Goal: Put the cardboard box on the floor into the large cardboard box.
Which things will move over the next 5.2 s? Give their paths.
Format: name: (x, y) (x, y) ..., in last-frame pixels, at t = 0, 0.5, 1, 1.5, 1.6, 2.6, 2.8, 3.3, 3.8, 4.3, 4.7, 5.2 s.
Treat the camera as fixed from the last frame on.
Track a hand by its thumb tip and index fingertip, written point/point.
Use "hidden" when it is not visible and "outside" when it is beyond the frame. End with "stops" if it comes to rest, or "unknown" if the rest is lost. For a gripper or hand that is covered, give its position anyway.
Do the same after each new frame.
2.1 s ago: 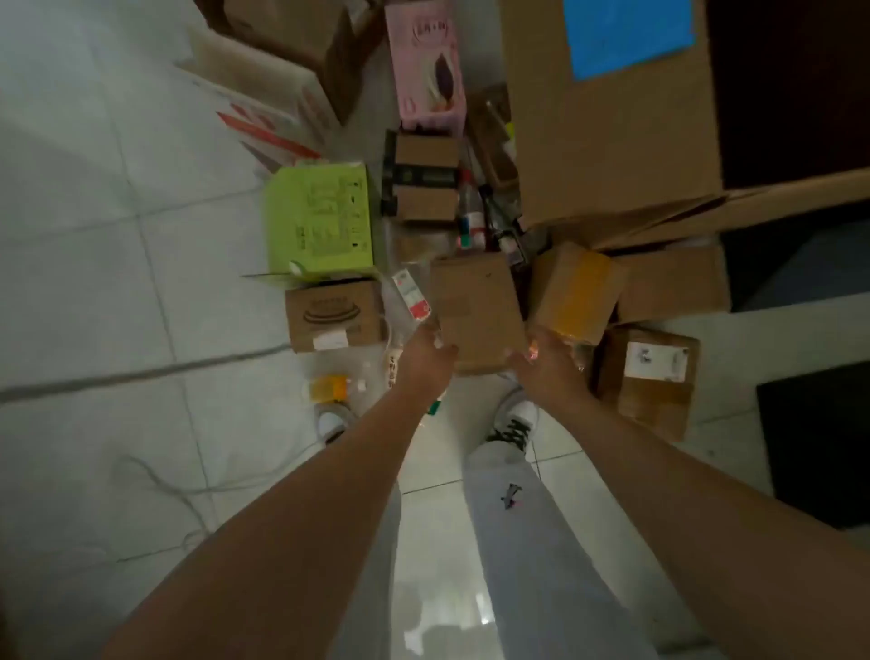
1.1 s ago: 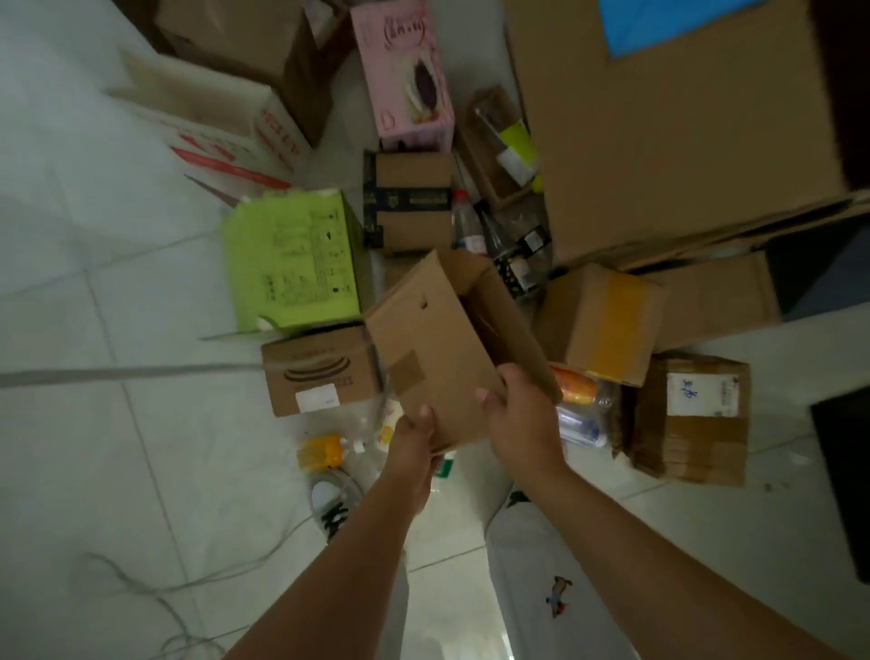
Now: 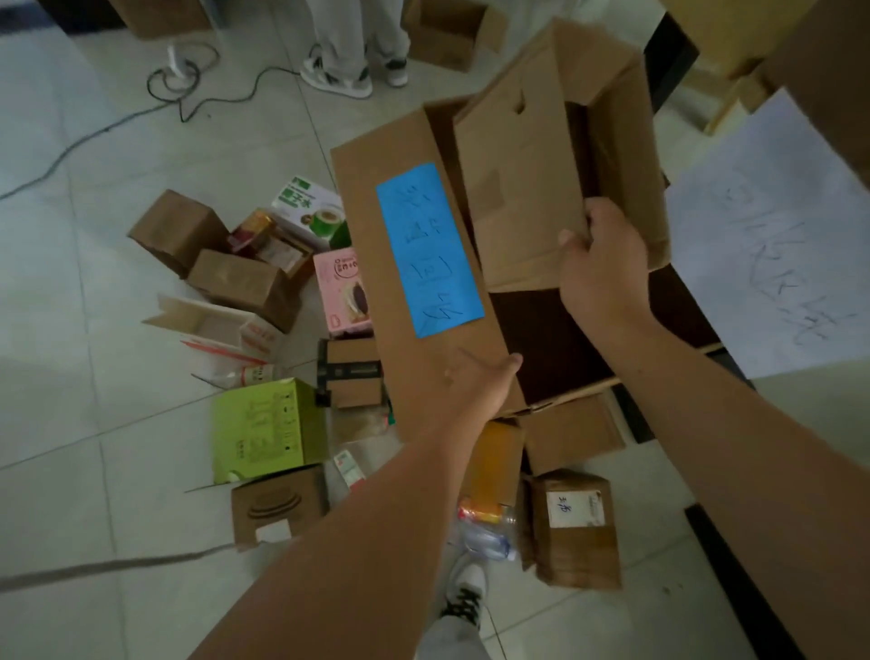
open plain brown cardboard box: (560, 163) (525, 282) (566, 327) stops
cardboard box with yellow tape: (492, 465) (492, 465) (492, 465) (492, 465) (492, 465) (489, 461) (491, 485) (528, 566) (665, 546) (581, 225) (527, 297) (518, 348)
left hand: (515, 350)/(466, 350) (524, 385)/(476, 342) (519, 385)/(484, 343) (497, 459)/(511, 434) (497, 519)/(518, 495) (472, 444)/(470, 450) (469, 459)/(464, 467) (503, 552)/(500, 576) (604, 621)/(591, 559) (567, 291)/(544, 253) (518, 342)/(520, 342) (517, 378)/(517, 356)
right hand: (571, 226)/(573, 206) (522, 310)/(524, 292) (546, 334)/(539, 318) (624, 411)/(631, 391) (653, 477)/(658, 461) (512, 450)/(520, 449) (526, 469)/(528, 470) (582, 581)/(562, 600) outside/(723, 650) (671, 267)/(660, 257) (586, 306)/(590, 299) (591, 356)/(582, 340)

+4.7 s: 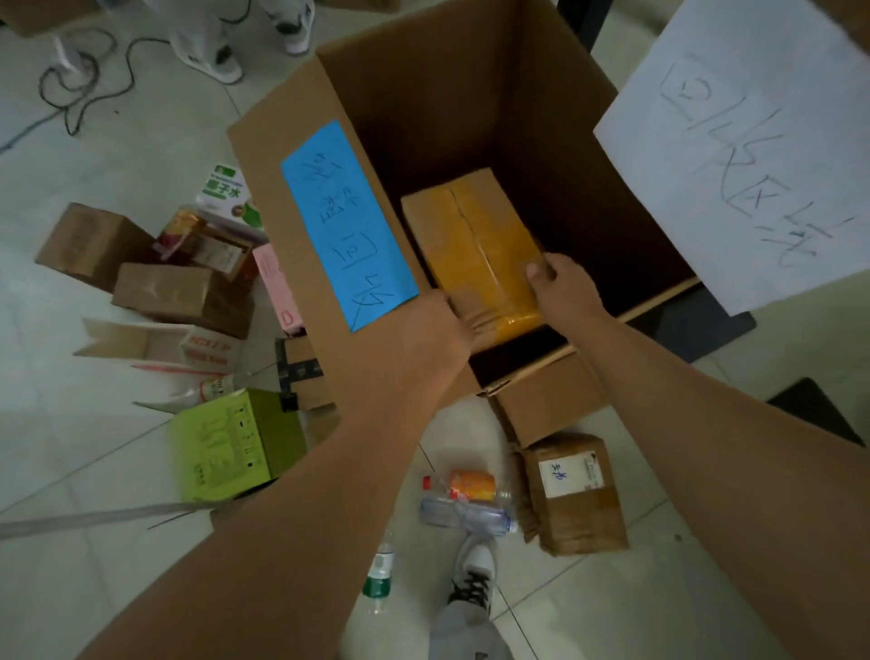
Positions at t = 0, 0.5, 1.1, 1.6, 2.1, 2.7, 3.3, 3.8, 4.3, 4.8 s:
cardboard box with yellow tape: (476, 259) (477, 317) stops
cardboard box with white shipping label: (574, 493) (574, 493) (574, 493) (574, 493) (574, 493) (589, 503) outside (717, 293) (529, 17) (451, 109)
left hand: (457, 317)/(460, 315) (468, 355)/(468, 329) (511, 491)/(528, 463) (534, 589)/(539, 581) (550, 511)/(544, 512) (580, 512)/(568, 498) outside (536, 425)/(503, 316) (464, 98)/(454, 68) (419, 130)/(389, 118)
right hand: (532, 260)/(539, 251) (549, 317)/(540, 299) (649, 436)/(635, 427) (637, 586)/(630, 591) (620, 496)/(636, 500) (622, 507)/(631, 510) outside (862, 414)/outside (606, 39)/(623, 29) (496, 95)/(521, 86)

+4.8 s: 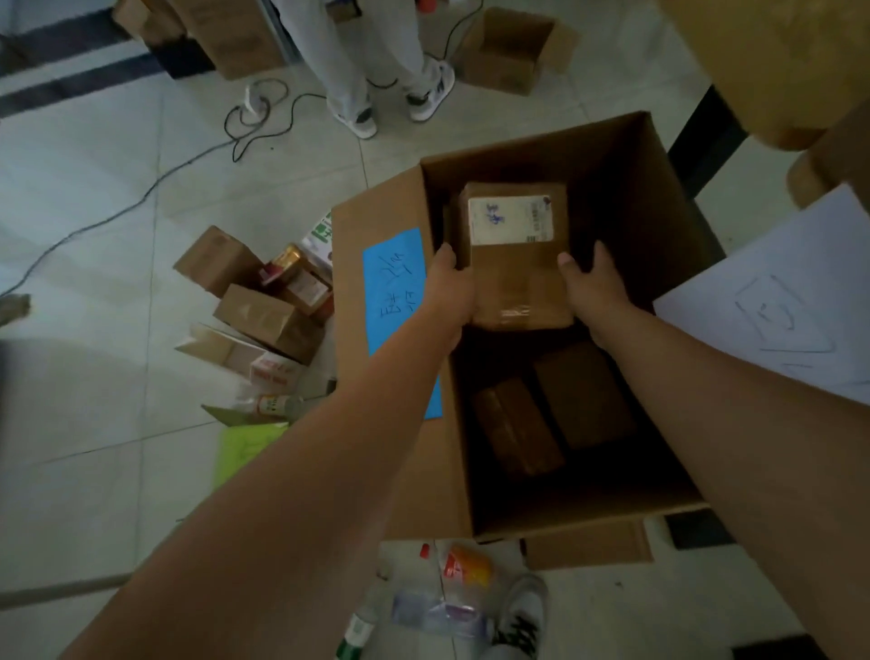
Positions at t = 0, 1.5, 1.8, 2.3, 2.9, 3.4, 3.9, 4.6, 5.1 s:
cardboard box with white shipping label: (515, 256) (508, 303) stops
long plain brown cardboard box: (587, 546) (587, 546) (587, 546) (576, 544) (571, 556) outside outside (526, 245) (514, 409)
left hand: (475, 276)/(455, 252) outside outside (522, 561)/(506, 533) (543, 583)/(537, 563) outside outside (503, 457)/(516, 441) (444, 428)/(438, 406)
right hand: (566, 249)/(599, 237) outside outside/(609, 659) (614, 540)/(640, 520) (622, 555)/(639, 549) outside outside (525, 233)/(590, 278) (494, 443)/(551, 399)

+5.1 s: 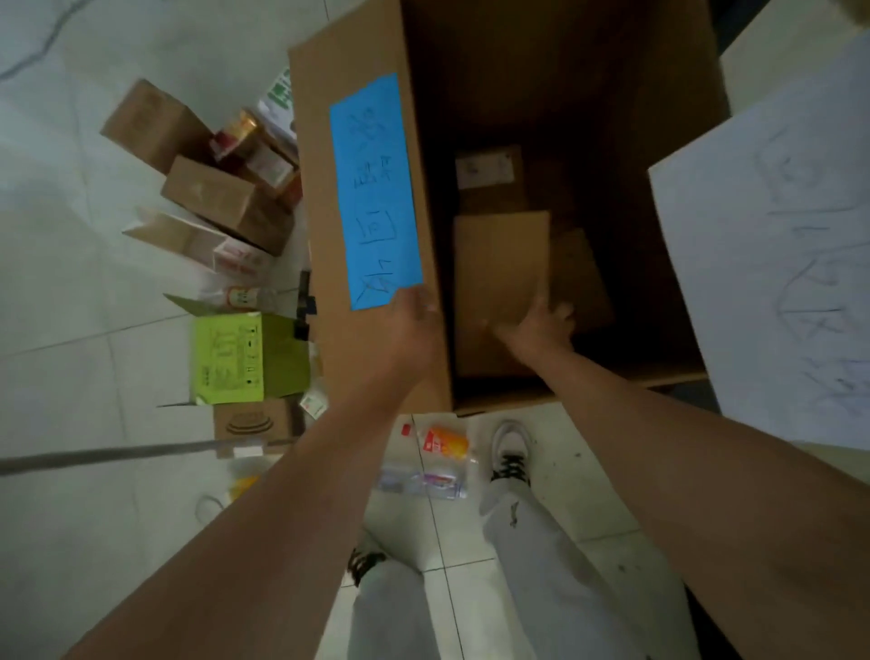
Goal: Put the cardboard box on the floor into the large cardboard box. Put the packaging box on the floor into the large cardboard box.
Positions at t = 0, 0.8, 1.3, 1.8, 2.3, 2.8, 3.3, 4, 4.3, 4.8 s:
lime green apple juice carton: (245, 357) (245, 357) (245, 357) (245, 357) (248, 356) (218, 362) (221, 96) (577, 69) (539, 60) (474, 153)
left hand: (427, 306)/(421, 285) (421, 316)/(411, 286) (264, 385)/(258, 361) (155, 416)/(150, 415) (189, 391)/(206, 393) (166, 405)/(224, 395) (173, 236)/(208, 223) (494, 112)/outside (507, 138)/(501, 45) (490, 169)/(469, 168)
right hand: (477, 326)/(538, 283) (501, 282)/(502, 266) (315, 294)/(297, 289) (187, 321)/(205, 310) (193, 333)/(218, 309) (141, 347)/(164, 317) (23, 163)/(74, 86) (664, 105)/(700, 20) (602, 79)/(631, 27) (495, 212)/(501, 175)

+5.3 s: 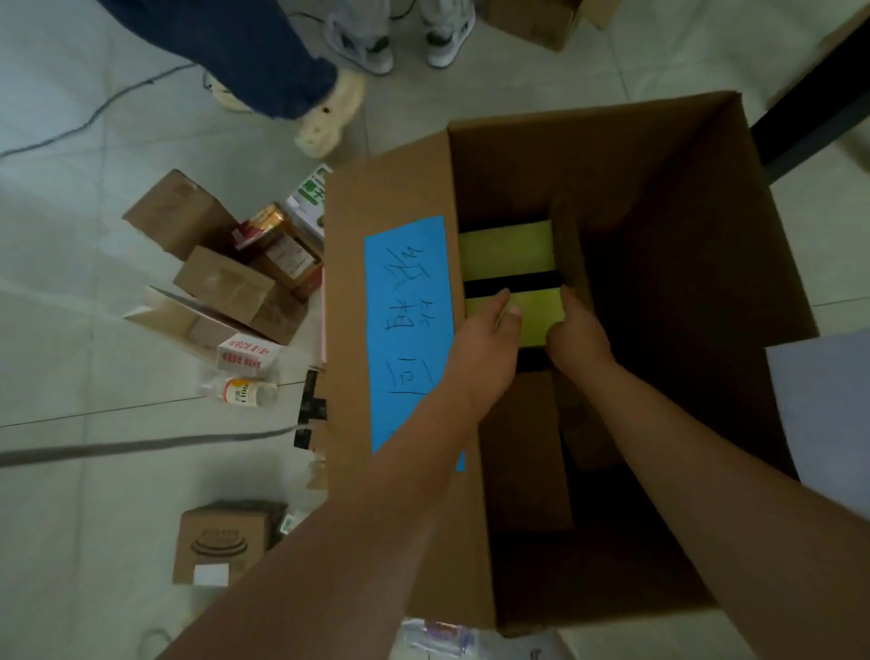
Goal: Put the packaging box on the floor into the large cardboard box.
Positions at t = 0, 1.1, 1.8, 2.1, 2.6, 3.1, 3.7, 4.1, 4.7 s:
small cardboard box with oval logo: (226, 544) (226, 544) (248, 532) (254, 523) (272, 479) (309, 459) (277, 308) (309, 364) (633, 425)
left hand: (513, 305)/(505, 285) (180, 598)/(196, 563) (175, 571)/(177, 554) (184, 544)/(163, 549) (183, 550)/(202, 553) (146, 585)/(172, 565) unknown
right hand: (557, 325)/(550, 293) (224, 585)/(233, 550) (254, 563)/(259, 569) (255, 557)/(258, 559) (223, 545)/(246, 507) outside/(122, 595) unknown

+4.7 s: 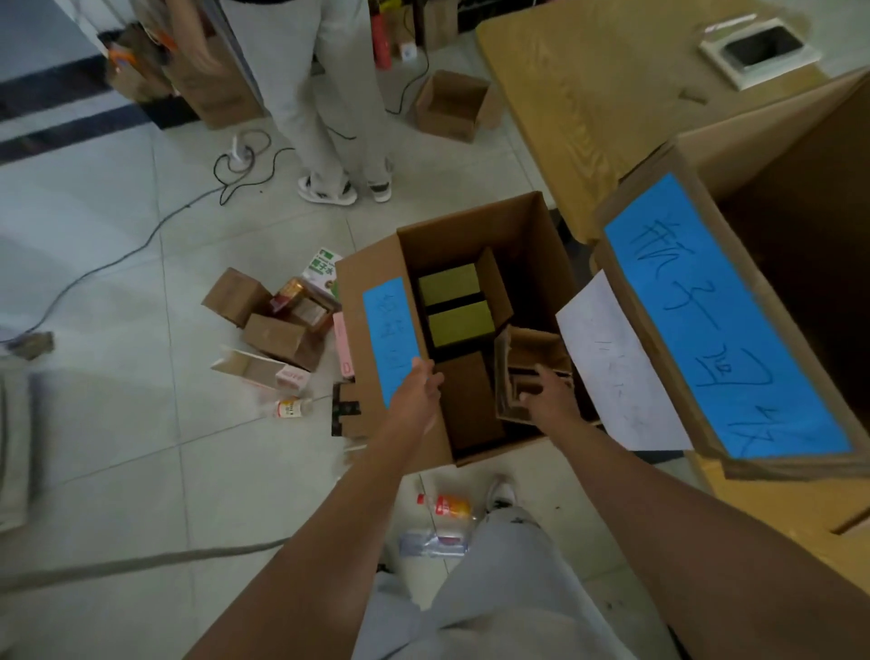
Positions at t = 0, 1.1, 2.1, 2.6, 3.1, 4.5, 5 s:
small cardboard box with oval logo: (533, 373) (501, 377) stops
small cardboard box with black tape: (348, 408) (348, 408) (348, 408) (348, 408) (351, 407) (270, 345) (400, 299)
left hand: (420, 361)/(433, 367) (121, 540)/(172, 518) (133, 470)/(167, 464) (199, 417)/(210, 414) (321, 421)/(319, 418) (235, 349)/(243, 346) (364, 307)/(378, 305)
right hand: (521, 393)/(535, 365) (349, 528)/(363, 497) (276, 481)/(286, 467) (306, 442)/(314, 436) (356, 415)/(365, 412) (268, 352)/(278, 333) (407, 318)/(439, 315)

